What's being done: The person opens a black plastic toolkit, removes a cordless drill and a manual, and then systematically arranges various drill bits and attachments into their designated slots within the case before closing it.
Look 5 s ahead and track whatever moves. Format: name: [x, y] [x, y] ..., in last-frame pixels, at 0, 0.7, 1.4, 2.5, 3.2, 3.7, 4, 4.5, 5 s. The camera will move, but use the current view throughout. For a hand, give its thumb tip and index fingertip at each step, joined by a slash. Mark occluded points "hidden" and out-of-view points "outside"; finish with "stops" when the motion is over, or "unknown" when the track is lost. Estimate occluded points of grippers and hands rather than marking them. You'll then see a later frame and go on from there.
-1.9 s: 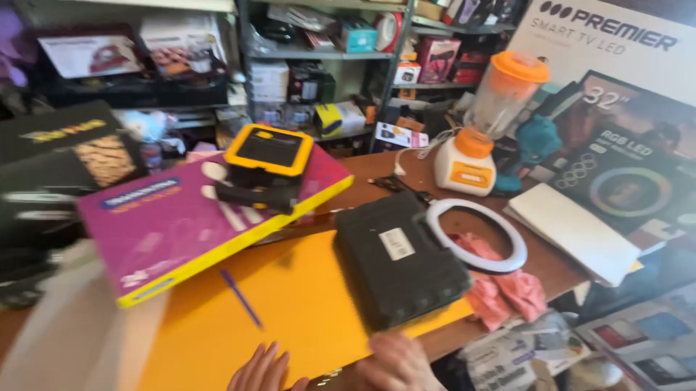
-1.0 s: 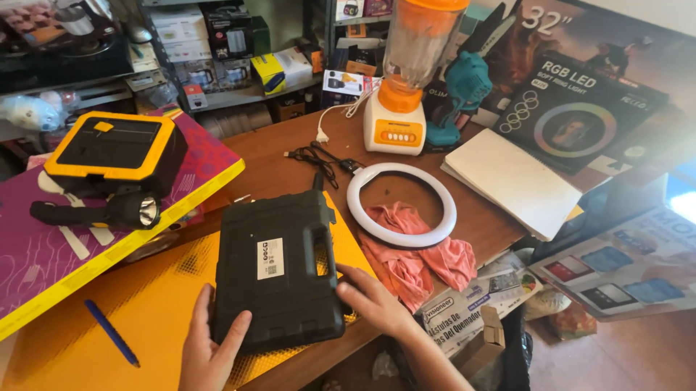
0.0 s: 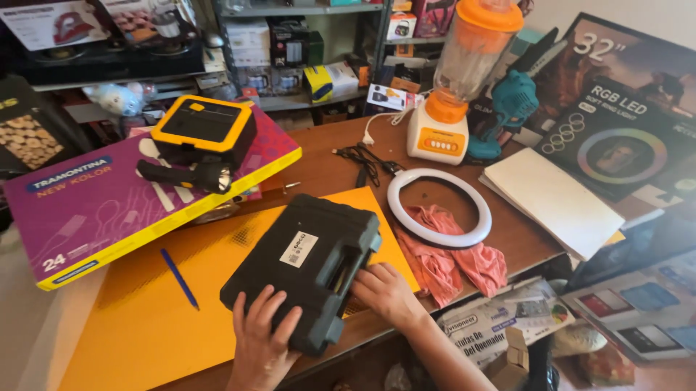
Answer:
black plastic tool case: [302, 272] [294, 275] [294, 288] [272, 271] [272, 274] [269, 272] [273, 284] [267, 310] [266, 315]
black cordless drill: hidden hidden hidden [294, 281] [355, 251] [376, 256] [390, 261] [351, 236] [344, 238]
left hand: [299, 330]/[297, 311] [281, 328]/[249, 283] [277, 347]/[259, 296] [207, 236]/[193, 230] [202, 231]/[184, 229] [190, 239]/[187, 247] [178, 265]/[180, 268] [179, 347]/[167, 326] [202, 379]/outside
right hand: [353, 286]/[354, 286] [321, 273]/[312, 258] [332, 315]/[329, 306] [317, 282]/[311, 243] [343, 279]/[352, 256] [385, 263]/[362, 251] [399, 268]/[379, 256] [367, 240]/[344, 241] [354, 239]/[341, 250]

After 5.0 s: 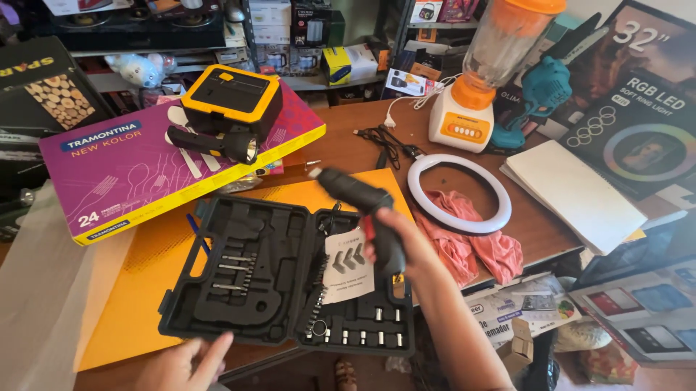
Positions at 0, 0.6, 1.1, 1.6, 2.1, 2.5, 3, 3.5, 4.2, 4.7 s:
black cordless drill: [370, 212] [289, 239] [285, 235] [285, 236] [290, 239] [278, 238] [272, 240] [256, 247] [183, 274] [210, 276]
white instruction manual: [348, 264] [348, 264] [348, 264] [348, 264] [348, 264] [348, 264] [348, 264] [348, 264] [348, 264] [356, 250]
short black USB cable: [335, 210] [338, 210] [331, 203] [331, 272] [340, 291] [344, 294] [350, 292] [348, 280] [372, 283] [400, 264]
left hand: [230, 333]/[219, 377] [269, 241]/[279, 238] [248, 228]/[269, 237] [245, 237]/[266, 233] [251, 242]/[271, 237] [243, 247]/[272, 244] [241, 255]/[268, 241] [226, 267]/[244, 246] [207, 275]/[172, 253] [234, 281]/[213, 256]
right hand: [381, 213]/[366, 224] [338, 205]/[344, 196] [331, 200]/[332, 198] [338, 276]/[343, 273] [344, 295]/[351, 290] [350, 300]/[356, 292] [357, 299]/[362, 293] [360, 287]/[350, 273] [376, 292]/[368, 265] [371, 263]/[394, 230]

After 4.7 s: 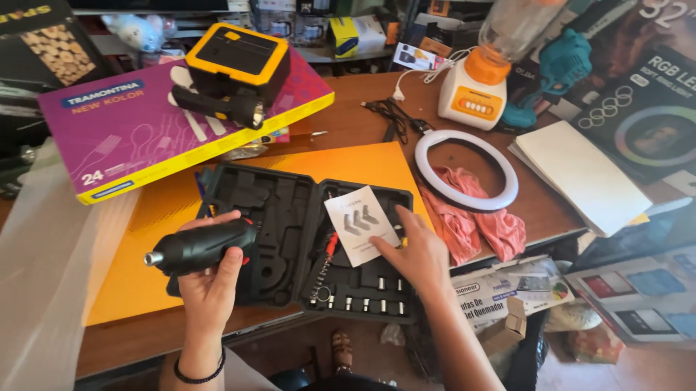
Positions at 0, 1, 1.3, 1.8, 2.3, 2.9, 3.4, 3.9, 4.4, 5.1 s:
black cordless drill: [212, 243] [205, 279] [233, 271] [349, 224] [361, 205] [352, 197] [349, 207] [345, 212] stops
white instruction manual: [361, 224] [233, 226] [221, 240] stops
short black USB cable: [403, 241] [257, 210] [253, 218] stops
left hand: [236, 249]/[215, 224] [195, 270]/[197, 250] [221, 264]/[223, 272] [372, 227]/[346, 200] [381, 215]/[352, 184] [365, 199]/[340, 184] [359, 199]/[337, 185] [349, 216]/[333, 188] [371, 227]/[339, 189] [328, 247]/[311, 225]
right hand: [374, 239]/[398, 206] [263, 215]/[255, 180] [364, 199]/[359, 172] [424, 203]/[428, 188] [389, 204]/[392, 187] [386, 154]/[375, 148] [367, 177]/[366, 161] [372, 195]/[363, 164] [378, 180]/[374, 153] [376, 178]/[367, 149]

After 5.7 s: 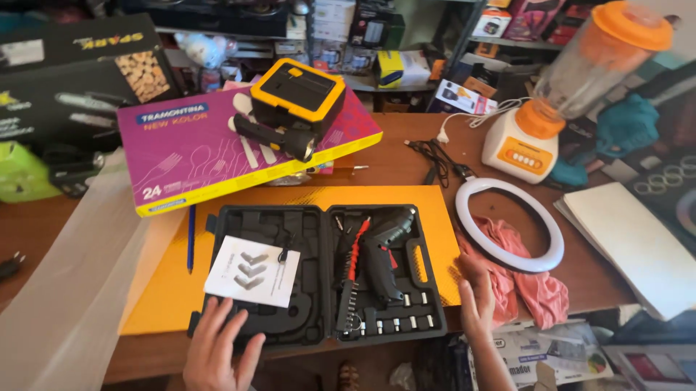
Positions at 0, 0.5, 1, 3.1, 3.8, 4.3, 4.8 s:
left hand: [261, 336]/[243, 315] [227, 338]/[214, 309] [198, 322]/[205, 295] unknown
right hand: [464, 283]/[467, 261] [473, 286]/[471, 263] [489, 298]/[482, 293] unknown

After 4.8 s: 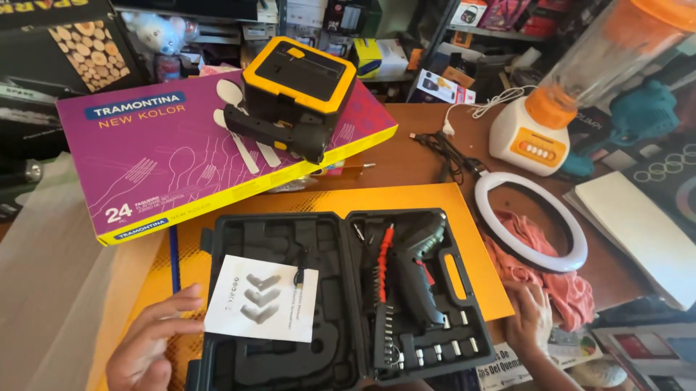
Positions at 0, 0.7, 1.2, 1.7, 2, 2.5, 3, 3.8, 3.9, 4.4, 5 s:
black cordless drill: [413, 263] [413, 263] [413, 263] [413, 263] [413, 263] [413, 263] [413, 263] [413, 263] [413, 263] [413, 263] [399, 260]
white instruction manual: [262, 299] [262, 299] [262, 299] [262, 299] [262, 299] [262, 299] [262, 299] [262, 299] [262, 299] [262, 299] [281, 323]
left hand: [171, 356]/[203, 325] [183, 309]/[192, 291] unknown
right hand: [512, 296]/[504, 287] [505, 289]/[511, 277] [503, 300]/[516, 285] [509, 299]/[523, 282] [522, 282]/[532, 271] [401, 273]/[433, 228] [396, 272]/[422, 231] [367, 183]/[367, 177] [367, 182]/[369, 182] [455, 256]/[448, 247] [388, 303]/[414, 280]

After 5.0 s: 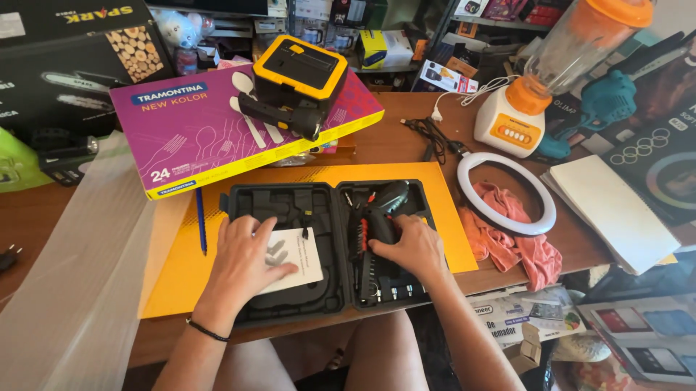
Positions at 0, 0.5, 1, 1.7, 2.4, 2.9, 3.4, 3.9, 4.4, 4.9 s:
black cordless drill: [382, 215] [383, 216] [314, 241] [376, 227] [364, 227] [312, 242] [319, 236] [309, 235] [311, 237] [323, 214]
white instruction manual: [285, 258] [227, 247] [190, 262] [240, 244] [248, 249] stops
short black USB cable: [306, 226] [306, 226] [306, 226] [306, 226] [292, 229] [292, 221] [302, 217] [302, 214] [303, 220] [338, 265]
left hand: [291, 269]/[272, 221] [187, 256]/[170, 232] [165, 289]/[152, 266] [242, 256]/[222, 229] [281, 251]/[283, 233] [289, 240]/[288, 220] [303, 226]/[303, 209] [292, 224]/[308, 205] [286, 219]/[299, 220] [341, 263]/[335, 268]
right hand: [370, 245]/[394, 231] [379, 253]/[388, 233] [317, 288]/[328, 260] [394, 248]/[368, 240] [376, 247]/[355, 236] [316, 255]/[313, 253] [326, 259]/[333, 232] [310, 272]/[322, 244] [313, 281]/[322, 246] [441, 239]/[440, 221]

